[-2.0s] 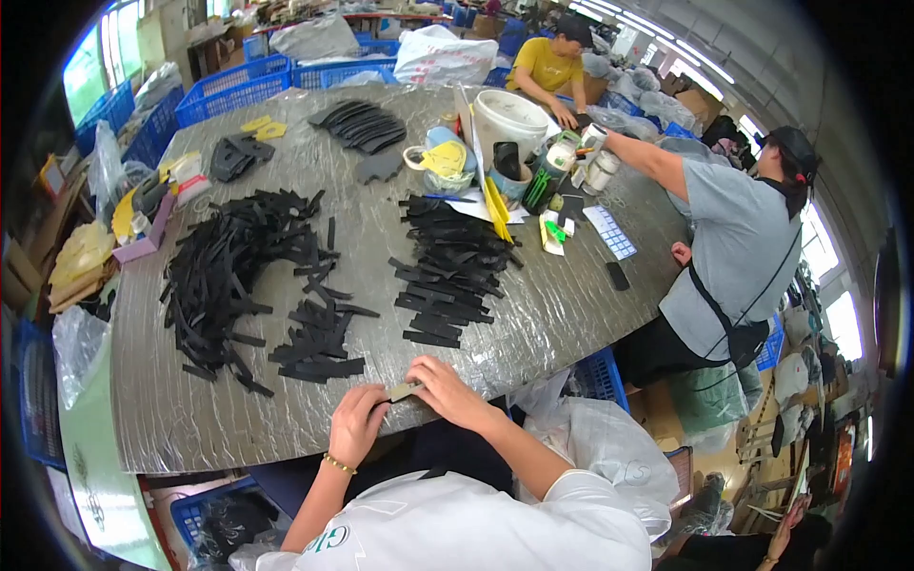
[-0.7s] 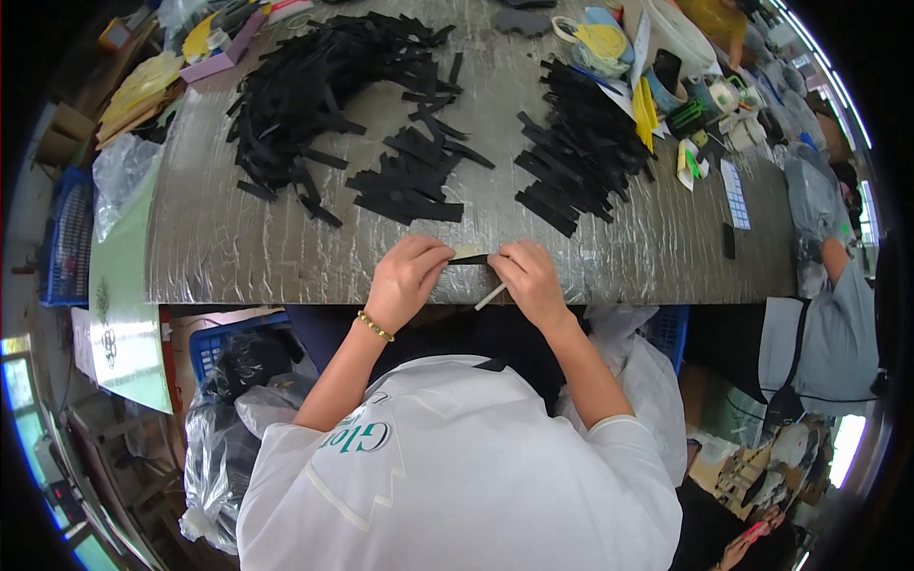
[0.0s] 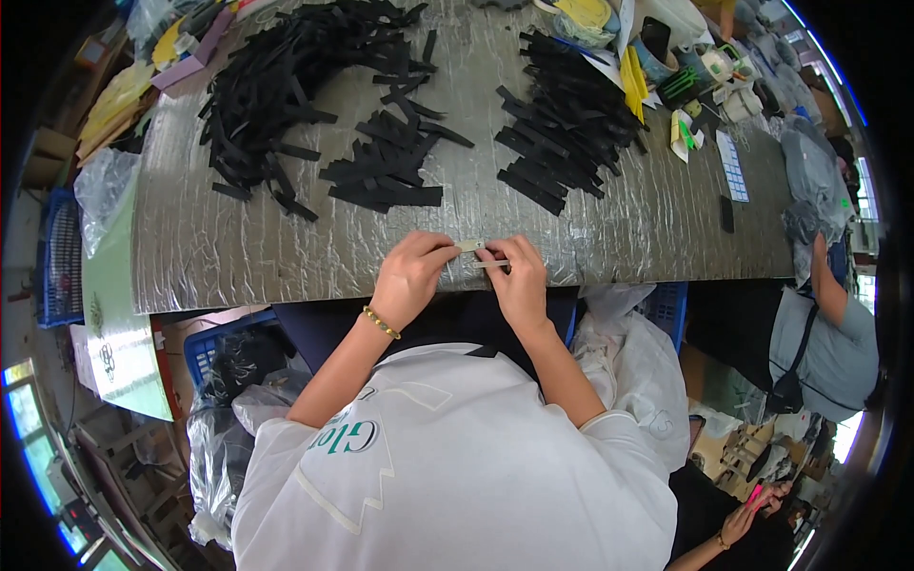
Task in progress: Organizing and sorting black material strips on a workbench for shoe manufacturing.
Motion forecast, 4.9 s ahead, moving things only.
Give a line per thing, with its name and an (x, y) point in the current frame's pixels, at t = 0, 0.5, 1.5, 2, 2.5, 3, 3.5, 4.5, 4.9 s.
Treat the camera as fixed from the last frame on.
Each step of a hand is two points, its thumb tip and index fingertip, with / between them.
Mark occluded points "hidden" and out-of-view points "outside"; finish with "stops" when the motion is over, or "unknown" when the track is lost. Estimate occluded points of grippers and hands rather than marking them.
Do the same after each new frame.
small beige marking template: (461, 247) (462, 247) (459, 246) (458, 242) (433, 252) (442, 255) (375, 218) (459, 247) (460, 249)
thin silver marking pen: (494, 264) (537, 240) (509, 248) (480, 245) (484, 249) (529, 220) (449, 228) (486, 261) (510, 248)
black material strip: (470, 250) (473, 250) (466, 251) (461, 247) (451, 245) (528, 195) stops
black material strip: (411, 196) (411, 196) (411, 196) (411, 196) (411, 196) (411, 196) (407, 215) (473, 247) (473, 250)
left hand: (443, 264)/(454, 252) (441, 266)/(467, 251) (443, 259)/(467, 233) (445, 255)/(464, 224) (418, 243)/(415, 233) (426, 260)/(421, 251) (355, 235)/(357, 226) (437, 269)/(451, 254) (440, 267)/(458, 253)
right hand: (480, 257)/(490, 250) (507, 236)/(501, 245) (477, 249)/(476, 247) (477, 249)/(475, 242) (477, 252)/(477, 233) (536, 214)/(543, 198) (446, 215)/(446, 205) (471, 260)/(484, 251) (497, 240)/(502, 238)

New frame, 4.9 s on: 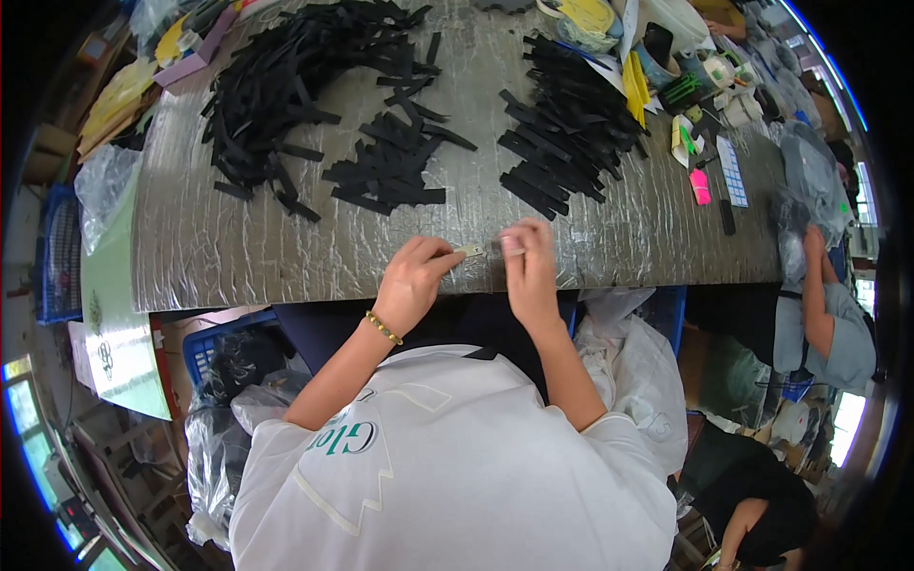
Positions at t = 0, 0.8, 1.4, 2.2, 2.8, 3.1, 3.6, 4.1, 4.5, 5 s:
small beige marking template: (463, 251) (464, 251) (455, 249) (445, 248) (377, 202) (376, 201) (459, 246) stops
thin silver marking pen: (513, 251) (523, 249) (500, 250) (479, 259) (484, 222) (449, 214) (489, 276) (496, 265) (534, 242) (526, 246)
black material strip: (476, 253) (477, 251) (459, 253) (450, 257) (511, 188) (520, 198) stops
black material strip: (416, 196) (416, 196) (416, 196) (416, 196) (416, 196) (408, 203) (467, 252) (473, 251) stops
left hand: (442, 269)/(461, 255) (439, 272)/(466, 254) (447, 261)/(459, 233) (429, 259)/(426, 249) (370, 229)/(362, 220) (370, 231)/(362, 218) (445, 261)/(447, 253) (445, 266)/(460, 253) (445, 268)/(470, 253) (448, 267)/(471, 253)
right hand: (500, 243)/(505, 241) (489, 247)/(490, 245) (464, 253)/(467, 251) (468, 257)/(471, 243) (474, 219)/(484, 203) (436, 211)/(442, 199) (480, 264)/(485, 253) (482, 257)/(492, 252) (508, 237)/(500, 247) (494, 243)/(494, 242)

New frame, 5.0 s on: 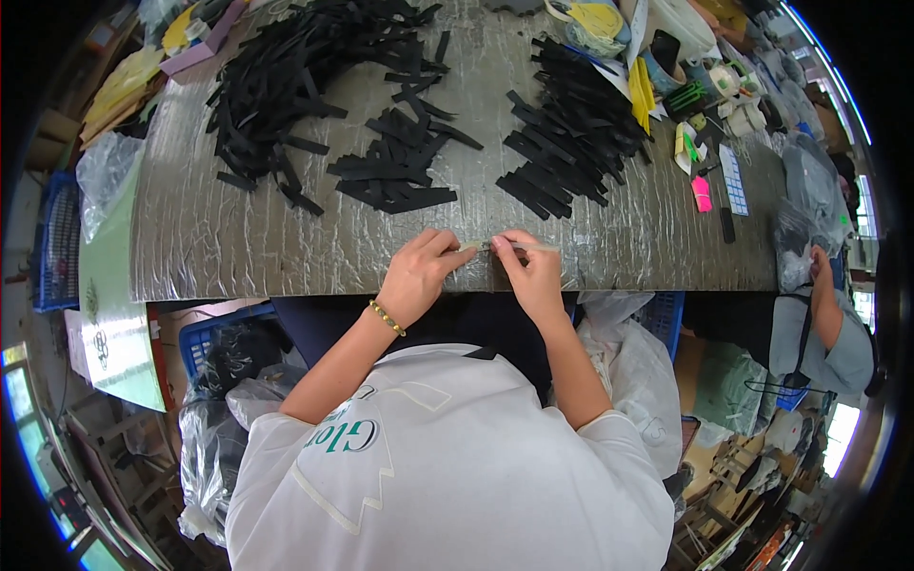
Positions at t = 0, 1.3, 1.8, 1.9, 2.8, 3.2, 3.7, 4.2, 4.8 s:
small beige marking template: (466, 247) (457, 240) (404, 214) (403, 209) (452, 237) (461, 247) stops
thin silver marking pen: (527, 247) (478, 245) (516, 227) (473, 210) (474, 284) (490, 260) (496, 254) (532, 240) (521, 247)
black material strip: (478, 248) (455, 252) (510, 199) stops
black material strip: (426, 200) (426, 200) (426, 200) (430, 197) (459, 246) (478, 248) stops
left hand: (448, 266)/(472, 252) (440, 255)/(443, 242) (390, 236)/(391, 226) (388, 233)/(389, 222) (434, 252)/(440, 241) (441, 264)/(451, 256) (446, 264)/(465, 252) (447, 267)/(473, 252) (449, 265)/(473, 251)
right hand: (495, 243)/(495, 242) (479, 249)/(477, 231) (515, 224)/(521, 207) (469, 214)/(470, 194) (472, 265)/(473, 245) (478, 256)/(489, 246) (486, 252)/(494, 249) (498, 235)/(494, 240) (493, 243)/(494, 243)

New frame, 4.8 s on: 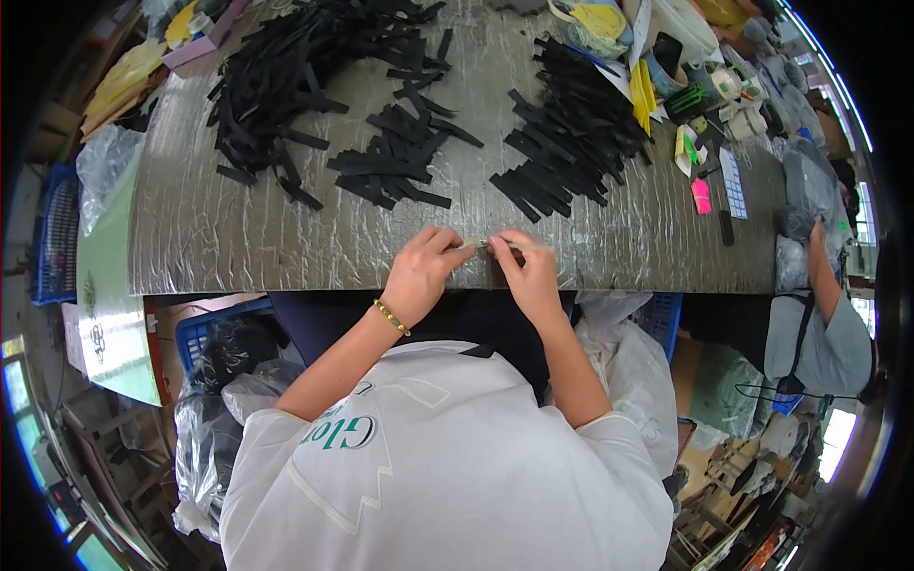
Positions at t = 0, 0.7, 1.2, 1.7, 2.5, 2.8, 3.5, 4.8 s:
small beige marking template: (466, 244) (460, 241) (459, 236) (417, 207) (409, 200) (458, 239) (466, 238) (466, 240)
thin silver marking pen: (520, 246) (495, 242) (481, 239) (456, 255) (471, 220) (492, 246) (495, 256) (526, 238)
black material strip: (478, 246) (463, 245) (463, 246) (421, 235) (538, 188) stops
black material strip: (423, 196) (423, 196) (423, 196) (423, 196) (439, 212) (475, 238) stops
left hand: (448, 262)/(472, 249) (450, 251)/(464, 226) (444, 251)/(447, 235) (400, 228)/(401, 216) (390, 224)/(390, 210) (440, 250)/(444, 240) (445, 256)/(461, 243) (450, 258)/(472, 244)
right hand: (492, 241)/(492, 241) (474, 243)/(471, 239) (480, 247)/(477, 227) (463, 249)/(451, 225) (463, 225)/(467, 212) (483, 253)/(485, 237) (484, 249)/(493, 243) (494, 235)/(494, 236)

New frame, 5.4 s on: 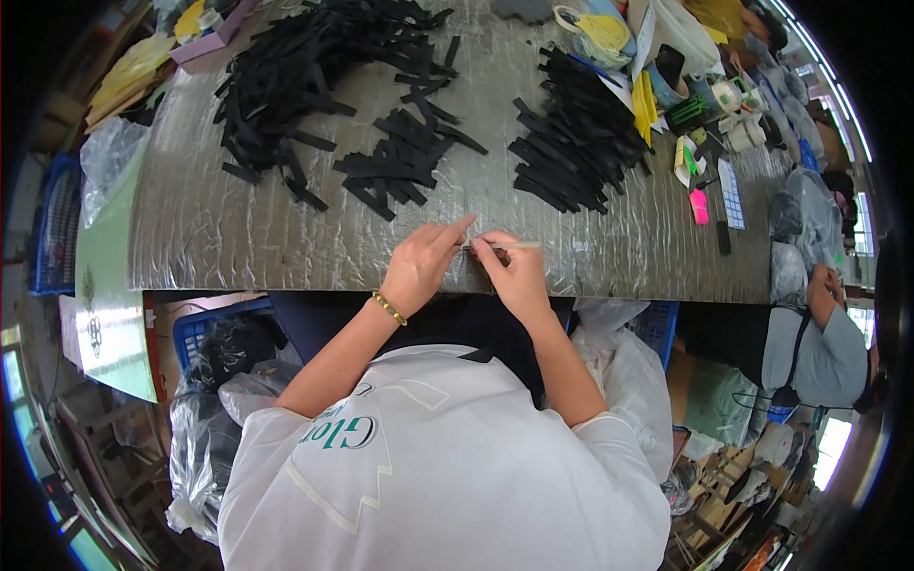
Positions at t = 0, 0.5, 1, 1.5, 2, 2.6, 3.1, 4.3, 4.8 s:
small beige marking template: (464, 244) (468, 233) (437, 219) (367, 194) (462, 245) (471, 248) (473, 248) (470, 249) (465, 248)
thin silver marking pen: (511, 244) (480, 243) (482, 254) (435, 213) (494, 244) (497, 264) (526, 244) (528, 251) (511, 253)
black material strip: (468, 248) (474, 235) (452, 244) (526, 198) stops
black material strip: hidden hidden (405, 188) (409, 192) (476, 247) (482, 251) (486, 250) (484, 250) (470, 252)
left hand: (455, 249)/(472, 219) (455, 250)/(468, 225) (418, 234)/(420, 223) (358, 214)/(354, 205) (446, 255)/(446, 246) (451, 263)/(464, 251) (452, 264)/(473, 252) (455, 264)/(475, 254) (453, 252)/(474, 223)
right hand: (478, 245)/(475, 246) (489, 247)/(484, 232) (474, 251)/(475, 233) (432, 219)/(441, 205) (482, 259)/(489, 248) (485, 259)/(492, 256) (557, 224)/(516, 234) (503, 243)/(500, 246) (482, 250)/(480, 251)

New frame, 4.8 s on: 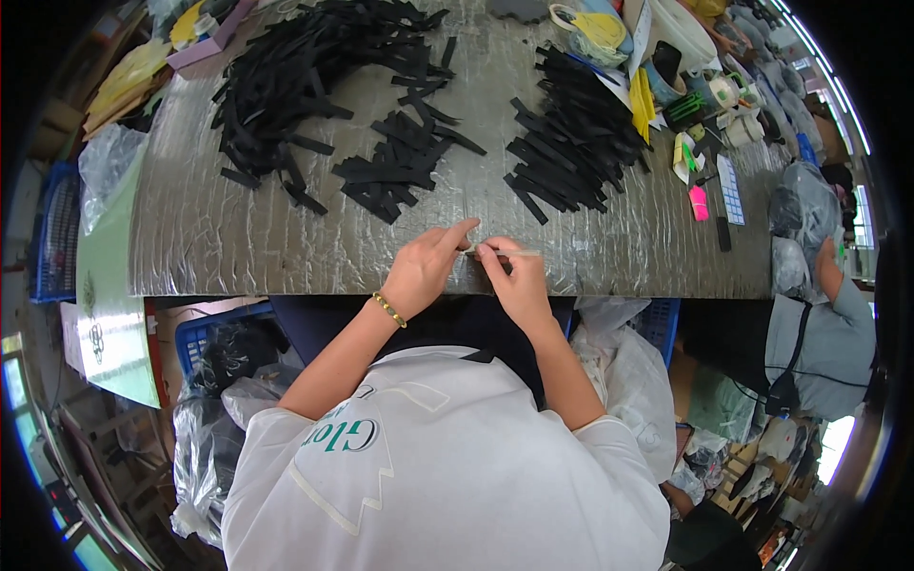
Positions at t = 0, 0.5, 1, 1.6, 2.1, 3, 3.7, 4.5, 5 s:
small beige marking template: (466, 248) (469, 240) (415, 208) (456, 231) (439, 218) (472, 243) stops
thin silver marking pen: (511, 253) (482, 250) (478, 246) (491, 180) (482, 225) (499, 259) (539, 245) (529, 250) (504, 246)
black material strip: (470, 253) (476, 240) (457, 248) (533, 196) stops
black material strip: hidden hidden hidden (449, 205) (451, 224) (481, 247) (488, 245) (484, 248) (472, 247)
left hand: (453, 253)/(474, 224) (453, 254)/(471, 229) (398, 230)/(394, 219) (433, 247)/(432, 236) (417, 236)/(418, 226) (453, 258)/(466, 248) (456, 262)/(478, 250) (458, 257)/(478, 244) (459, 249)/(476, 220)
right hand: (482, 251)/(480, 251) (485, 254)/(485, 244) (480, 249)/(484, 238) (476, 190)/(482, 178) (478, 233)/(476, 219) (486, 256)/(498, 251) (507, 238)/(502, 242) (497, 245)/(495, 246) (479, 242)/(477, 242)

